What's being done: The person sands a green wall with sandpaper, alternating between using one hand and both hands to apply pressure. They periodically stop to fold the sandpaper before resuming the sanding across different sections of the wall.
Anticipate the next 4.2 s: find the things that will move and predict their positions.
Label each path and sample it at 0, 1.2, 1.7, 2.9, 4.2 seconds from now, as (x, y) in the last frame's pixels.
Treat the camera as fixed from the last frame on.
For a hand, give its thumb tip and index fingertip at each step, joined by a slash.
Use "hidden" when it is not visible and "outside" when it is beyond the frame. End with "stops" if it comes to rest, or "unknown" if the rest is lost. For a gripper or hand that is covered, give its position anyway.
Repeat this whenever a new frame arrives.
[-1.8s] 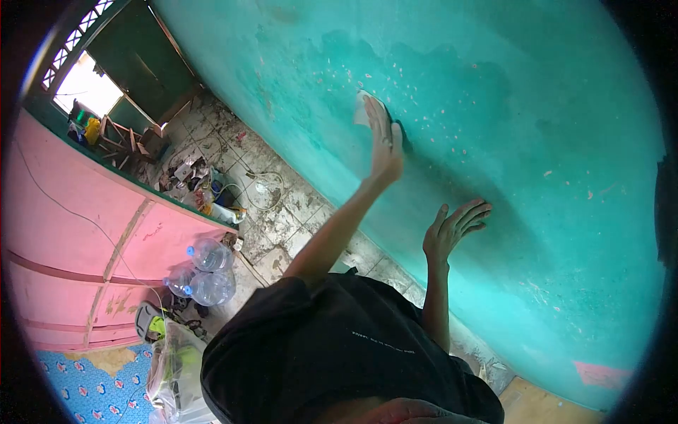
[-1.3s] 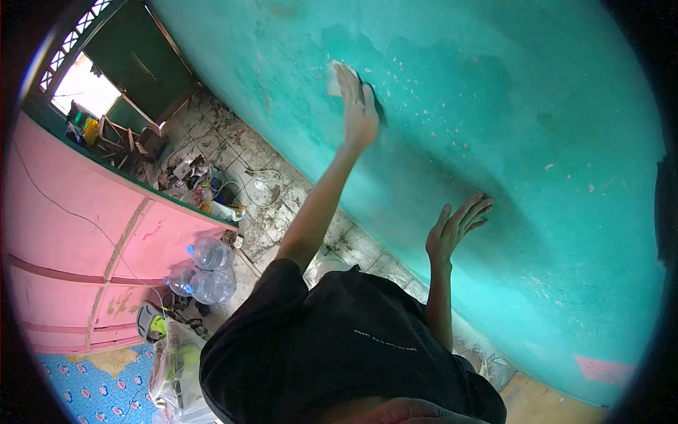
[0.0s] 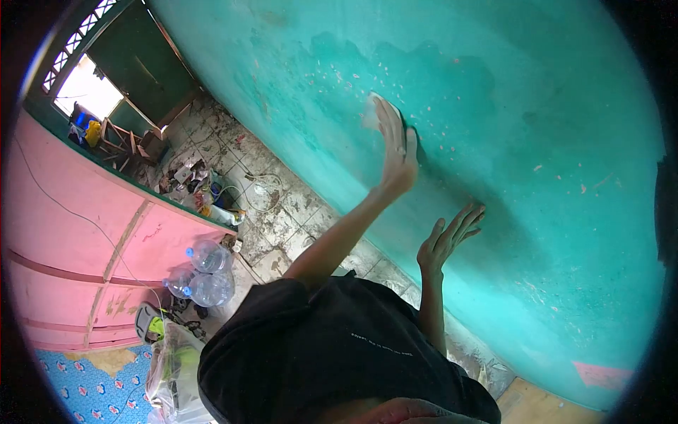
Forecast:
folded sandpaper sheet: (374, 112) (376, 117) (349, 102) (313, 72) (362, 112)
left hand: (411, 126)/(384, 99) (394, 111)/(368, 92) (378, 103)/(350, 86) (349, 79)/(323, 57) (386, 131)/(366, 103)
right hand: (442, 218)/(471, 203) (457, 234)/(486, 217) unknown

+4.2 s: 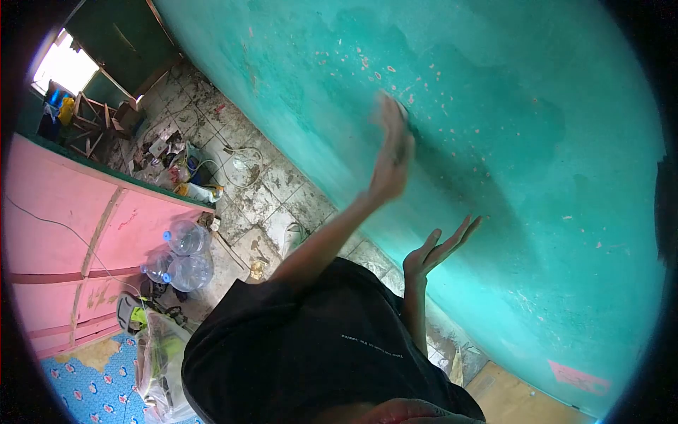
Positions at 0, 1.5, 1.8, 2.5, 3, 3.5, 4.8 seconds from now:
folded sandpaper sheet: (387, 110) (325, 68) (375, 120) (379, 125) (387, 138) (359, 111) (371, 125)
left hand: (413, 137)/(392, 100) (367, 73)/(335, 55) (410, 134)/(381, 108) (412, 138)/(385, 112) (414, 147)/(388, 118) (388, 118)/(360, 94) (409, 134)/(382, 105)
right hand: (441, 230)/(471, 215) (460, 238)/(494, 233) (460, 241)/(492, 235) (442, 239)/(470, 227) (452, 231)/(486, 224) (450, 233)/(483, 223) (453, 237)/(481, 225)

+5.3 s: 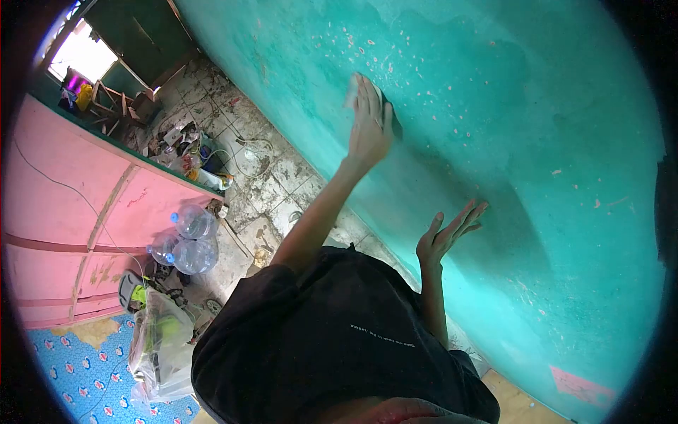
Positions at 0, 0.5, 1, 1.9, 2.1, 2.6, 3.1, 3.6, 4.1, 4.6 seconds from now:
folded sandpaper sheet: (355, 93) (311, 55) (283, 34) (259, 21) (315, 63) (317, 70) (303, 69) (310, 77) (321, 79) (296, 175)
left hand: (388, 104)/(364, 78) (337, 50)/(311, 42) (301, 29)/(288, 26) (283, 18)/(269, 14) (336, 66)/(316, 49) (336, 74)/(314, 58) (324, 73)/(308, 60) (325, 72)/(307, 65) (344, 84)/(324, 72) (299, 173)/(304, 173)
right hand: (442, 213)/(474, 200) (437, 213)/(468, 199) (406, 180)/(436, 165) (386, 139)/(421, 133) (379, 132)/(415, 127) unknown

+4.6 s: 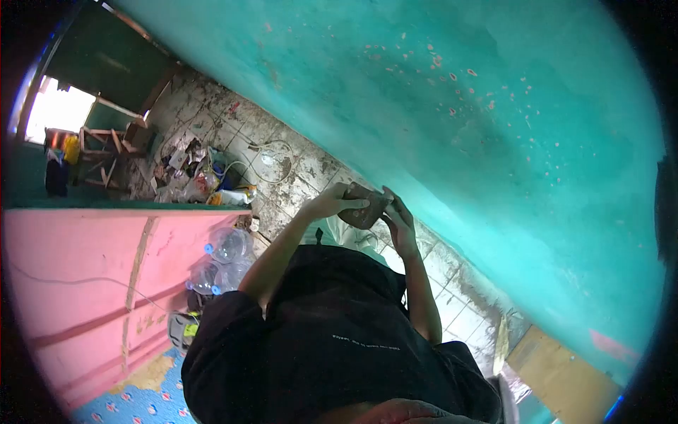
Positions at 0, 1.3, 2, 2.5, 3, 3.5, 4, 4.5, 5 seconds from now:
folded sandpaper sheet: (362, 207) (421, 121) (451, 147) (449, 146) (399, 98) (360, 76) (370, 76) (413, 111) (474, 166)
left hand: (367, 204)/(368, 200) (258, 100)/(265, 83) (254, 42)/(253, 23) (279, 57)/(263, 31) (284, 61)/(271, 37) (286, 66)/(275, 42) (291, 72)/(277, 44) (292, 72)/(278, 46) (299, 73)/(281, 50)
right hand: (390, 205)/(384, 190) (408, 98)/(431, 119) (445, 130)/(465, 148) (450, 129)/(469, 156) (383, 78)/(413, 100) (334, 56)/(366, 67) (344, 65)/(375, 72) (394, 90)/(419, 111) (475, 147)/(491, 174)

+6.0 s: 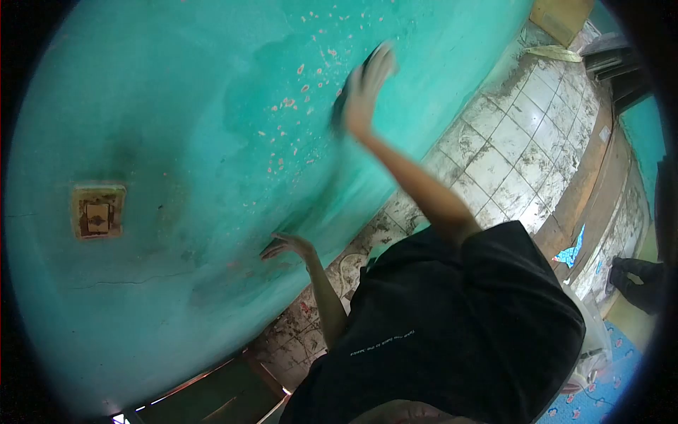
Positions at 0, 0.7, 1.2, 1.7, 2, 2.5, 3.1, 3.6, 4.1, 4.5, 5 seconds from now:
folded sandpaper sheet: (386, 60) (399, 58) (416, 53) (418, 60) (378, 97) (326, 160) (362, 124) (343, 143) (342, 136) (389, 96) (401, 93)
left hand: (281, 230)/(261, 250) (275, 230)/(261, 253) (267, 237)/(253, 261) (277, 237)/(263, 260) (274, 252)/(250, 267) (254, 285)/(232, 293) (255, 289)/(233, 292) unknown
right hand: (354, 69)/(385, 48) (379, 65)/(400, 48) (404, 46)/(411, 37) (385, 71)/(403, 56) (351, 111)/(370, 89) (305, 177)/(321, 151) (342, 133)/(355, 110) (324, 142)/(348, 120) (323, 142)/(345, 118) (349, 123)/(361, 103) (387, 92)/(403, 80)

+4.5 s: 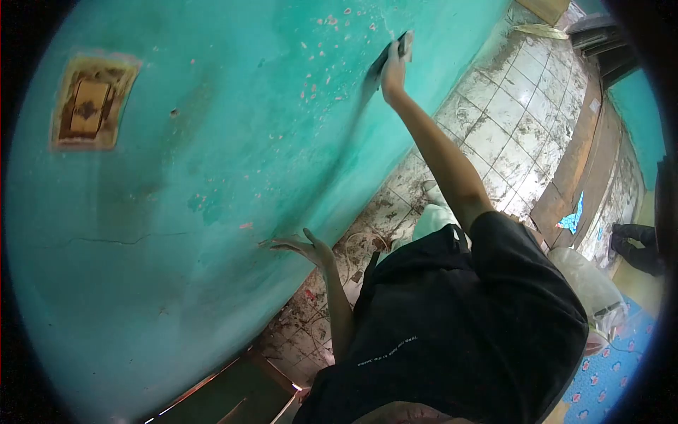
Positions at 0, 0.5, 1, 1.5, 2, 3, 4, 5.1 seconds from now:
folded sandpaper sheet: (406, 47) (416, 45) (417, 33) (434, 4) (410, 18) (402, 36) (405, 37) (421, 5)
left hand: (305, 226)/(274, 238) (317, 212)/(284, 226) (311, 199)/(283, 215) (326, 176)/(298, 195) (323, 183)/(297, 196) (318, 194)/(296, 207) unknown
right hand: (367, 71)/(377, 55) (404, 42)/(416, 35) (404, 30)/(418, 22) (423, 1)/outside (386, 23)/(404, 8) (379, 34)/(402, 26) (377, 38)/(395, 23) (397, 10)/outside

